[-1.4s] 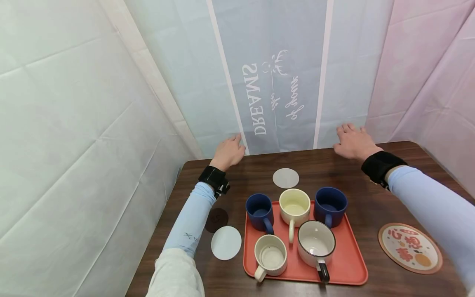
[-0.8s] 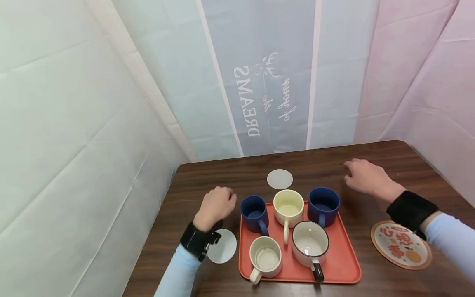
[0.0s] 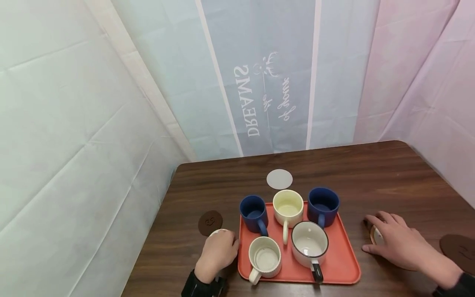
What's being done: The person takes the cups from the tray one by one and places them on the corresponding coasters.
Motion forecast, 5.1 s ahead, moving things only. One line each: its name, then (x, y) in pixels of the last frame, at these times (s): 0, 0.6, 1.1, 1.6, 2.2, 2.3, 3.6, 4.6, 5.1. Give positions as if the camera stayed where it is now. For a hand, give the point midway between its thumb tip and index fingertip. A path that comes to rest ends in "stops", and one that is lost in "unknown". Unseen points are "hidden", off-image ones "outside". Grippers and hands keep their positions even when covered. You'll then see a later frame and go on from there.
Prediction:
round coaster with red and orange print: (399, 245) (399, 243) (399, 242) (399, 242) (393, 237) (392, 236) (373, 214) (359, 199) (360, 198)
right hand: (372, 236) (393, 254) (397, 251) (407, 255) (397, 247) (397, 246) (380, 222) (368, 205) (371, 206)

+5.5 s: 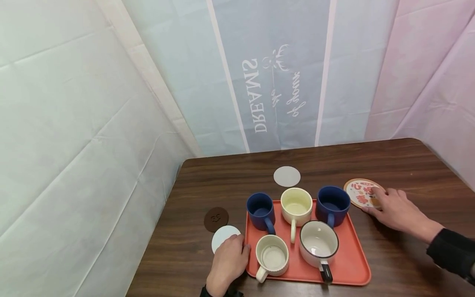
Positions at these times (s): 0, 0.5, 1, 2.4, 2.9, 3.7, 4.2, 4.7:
round coaster with red and orange print: (365, 194) (360, 190) (352, 185) (345, 181) (340, 179) (332, 175) (329, 175) (328, 175)
right hand: (377, 202) (372, 198) (363, 192) (359, 187) (354, 186) (343, 182) stops

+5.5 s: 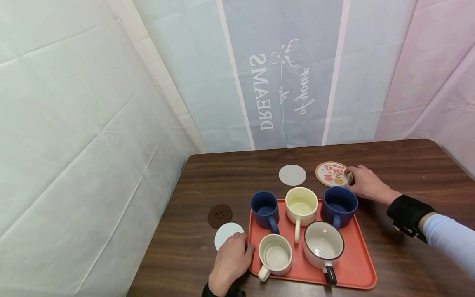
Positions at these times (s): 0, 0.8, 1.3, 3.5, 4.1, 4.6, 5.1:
dark brown round coaster: hidden hidden (473, 256) hidden hidden (412, 225) (408, 224)
right hand: (349, 183) (370, 208) (381, 227) unknown

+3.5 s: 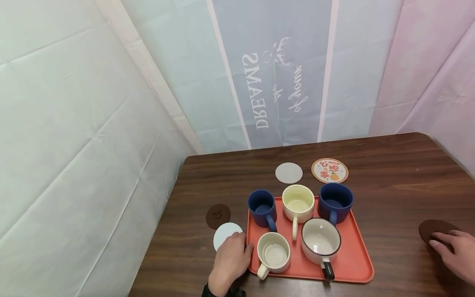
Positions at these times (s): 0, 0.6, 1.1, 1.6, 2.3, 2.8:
dark brown round coaster: hidden hidden (408, 218) (403, 217) (394, 206) (389, 200)

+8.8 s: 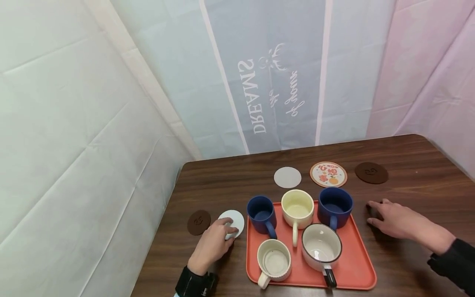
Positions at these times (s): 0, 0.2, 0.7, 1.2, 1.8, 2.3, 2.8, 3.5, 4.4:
pale blue-white round coaster: (231, 224) (231, 225) (232, 222) (234, 212) (234, 210) (235, 206) (238, 200) (243, 192) (247, 189)
left hand: (238, 239) (236, 240) (236, 236) (238, 225) (236, 219) (238, 213) (241, 207) (246, 199) (249, 196)

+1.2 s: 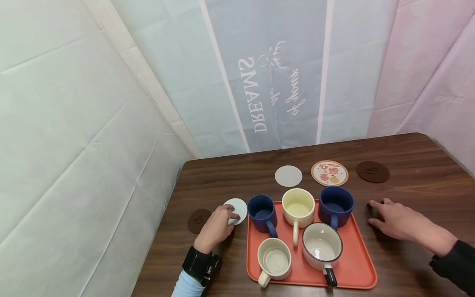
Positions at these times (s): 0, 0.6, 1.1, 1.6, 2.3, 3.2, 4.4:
pale blue-white round coaster: (235, 211) (234, 209) (236, 204) (238, 199) (244, 191) (247, 188) (253, 183)
left hand: (239, 224) (236, 218) (238, 212) (241, 206) (247, 198) (250, 195) (255, 189)

